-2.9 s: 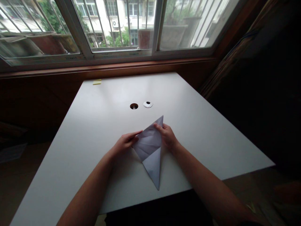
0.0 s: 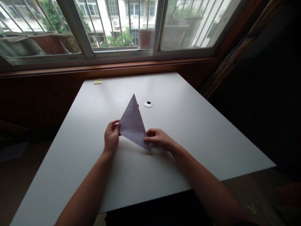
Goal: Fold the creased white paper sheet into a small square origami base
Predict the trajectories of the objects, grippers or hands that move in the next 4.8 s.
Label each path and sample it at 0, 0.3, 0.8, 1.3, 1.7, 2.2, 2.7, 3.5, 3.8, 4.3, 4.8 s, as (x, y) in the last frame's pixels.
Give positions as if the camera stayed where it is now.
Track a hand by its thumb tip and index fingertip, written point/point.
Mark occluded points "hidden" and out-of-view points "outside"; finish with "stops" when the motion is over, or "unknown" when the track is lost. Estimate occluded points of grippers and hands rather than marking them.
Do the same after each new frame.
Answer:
creased white paper sheet: (135, 126) (132, 124) (134, 122) (138, 125) (145, 133) (143, 131) (134, 124) (132, 122) (130, 121) (126, 119) (124, 119)
left hand: (120, 124)/(120, 121) (118, 123)/(117, 121) (122, 124)/(121, 120) (130, 130)/(129, 126) (135, 135)/(135, 131) (134, 133)/(134, 133) (126, 127)/(125, 127) (125, 127)/(125, 126) (123, 126)/(122, 125) (120, 124)/(118, 124) (119, 124)/(117, 124)
right hand: (145, 141)/(145, 137) (146, 140)/(145, 135) (150, 136)/(149, 131) (151, 131)/(148, 130) (147, 133)/(146, 133) (148, 133)/(147, 133) (149, 133)/(149, 135) (147, 135)/(147, 137) (148, 136)/(147, 135) (150, 138)/(149, 132) (153, 136)/(151, 131)

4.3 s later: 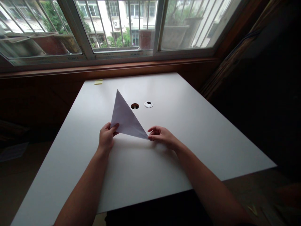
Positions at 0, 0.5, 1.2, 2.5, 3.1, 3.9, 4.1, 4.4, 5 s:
creased white paper sheet: (126, 119) (124, 119) (125, 120) (144, 138) (147, 145) (146, 148) (147, 150) (147, 150) (147, 147)
left hand: (119, 124)/(118, 124) (118, 124)/(117, 123) (119, 124)/(118, 124) (133, 132)/(133, 123) (134, 137)/(137, 128) (135, 139)/(138, 130) stops
right hand: (150, 138)/(148, 132) (152, 136)/(150, 131) (150, 135)/(150, 137) (150, 132)/(151, 137) (154, 126)/(152, 127) (160, 121)/(158, 124) (162, 120)/(160, 122) (165, 119)/(164, 120) (159, 123)/(158, 127)

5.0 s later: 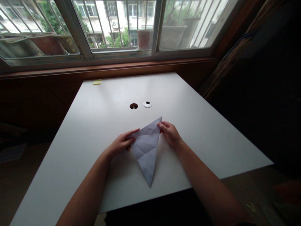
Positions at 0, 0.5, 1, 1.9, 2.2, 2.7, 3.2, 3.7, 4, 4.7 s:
creased white paper sheet: (147, 147) (143, 141) (144, 139) (144, 143) (145, 143) (146, 144) (142, 133) (145, 130) (146, 129) (142, 128)
left hand: (136, 139)/(138, 130) (130, 130)/(131, 126) (131, 132)/(131, 126) (133, 133)/(134, 127) (133, 132)/(134, 127) (132, 132)/(133, 131) (126, 126)/(126, 125) (127, 127)/(128, 125) (126, 127)/(128, 126) (130, 130)/(131, 128)
right hand: (159, 123)/(158, 127) (159, 123)/(159, 127) (157, 126)/(158, 126) (157, 125)/(155, 128) (158, 125)/(156, 127) (158, 124)/(155, 126) (152, 133)/(154, 117) (154, 128)/(156, 117) (156, 126)/(157, 117) (153, 128)/(153, 120)

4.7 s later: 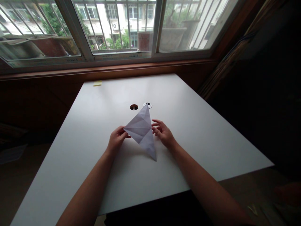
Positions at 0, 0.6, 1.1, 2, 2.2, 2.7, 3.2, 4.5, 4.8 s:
creased white paper sheet: (142, 129) (137, 125) (138, 126) (144, 122) (147, 119) (149, 118) (146, 126) (143, 120) (143, 120)
left hand: (130, 131)/(131, 129) (125, 128)/(128, 128) (130, 133)/(134, 127) (122, 128)/(126, 129) (123, 127)/(127, 129) (125, 129)/(128, 128) (120, 126)/(125, 124) (122, 128)/(119, 127) (123, 129)/(117, 127)
right hand: (153, 129)/(152, 121) (145, 143)/(146, 124) (144, 143)/(143, 127) (157, 125)/(156, 129) (161, 123)/(158, 125) (163, 122)/(159, 122) (160, 126)/(157, 126) (167, 128)/(161, 118) (162, 126)/(161, 121)

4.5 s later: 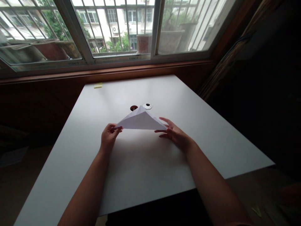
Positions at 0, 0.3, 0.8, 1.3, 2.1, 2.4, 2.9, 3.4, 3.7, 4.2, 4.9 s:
creased white paper sheet: (142, 121) (143, 120) (142, 121) (139, 118) (141, 126) (139, 129) (141, 131) (143, 127) (142, 123) (142, 126) (137, 128)
left hand: (122, 128)/(119, 127) (123, 129)/(117, 127) (122, 129)/(122, 125) (120, 127)/(119, 127) (137, 146)/(141, 144) (132, 141)/(138, 139) (120, 131)/(123, 125) (125, 134)/(126, 131) (124, 132)/(121, 134) (130, 140)/(127, 124) (135, 137)/(124, 120)
right hand: (166, 127)/(160, 118) (161, 126)/(160, 121) (161, 127)/(160, 123) (160, 126)/(166, 114) (156, 131)/(151, 127) (161, 132)/(152, 129) (162, 132)/(156, 129) (162, 130)/(161, 128) (163, 127)/(161, 127) (163, 126)/(164, 120) (155, 130)/(154, 121)

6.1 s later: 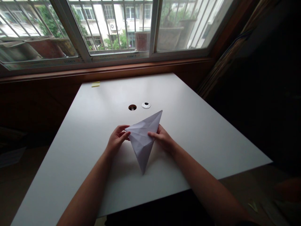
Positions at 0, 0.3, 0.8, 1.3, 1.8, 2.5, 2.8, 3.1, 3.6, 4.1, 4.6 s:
creased white paper sheet: (143, 137) (151, 138) (151, 137) (144, 128) (146, 131) (137, 120) (134, 119) (140, 128) (150, 148) (150, 149) (148, 151)
left hand: (129, 133)/(129, 127) (135, 140)/(133, 135) (135, 138)/(133, 135) (131, 132)/(131, 128) (133, 134)/(134, 133) (125, 128)/(124, 129) (122, 127)/(121, 127) (125, 130)/(124, 130) (132, 141)/(133, 142) (132, 142)/(133, 143) (130, 142)/(133, 141)
right hand: (149, 133)/(149, 125) (151, 128)/(153, 121) (151, 127)/(159, 116) (147, 132)/(151, 118) (152, 127)/(152, 126) (150, 129)/(151, 121) (152, 128)/(152, 120) (151, 132)/(152, 119) (158, 124)/(160, 115) (161, 122)/(163, 115) (162, 121)/(163, 120)

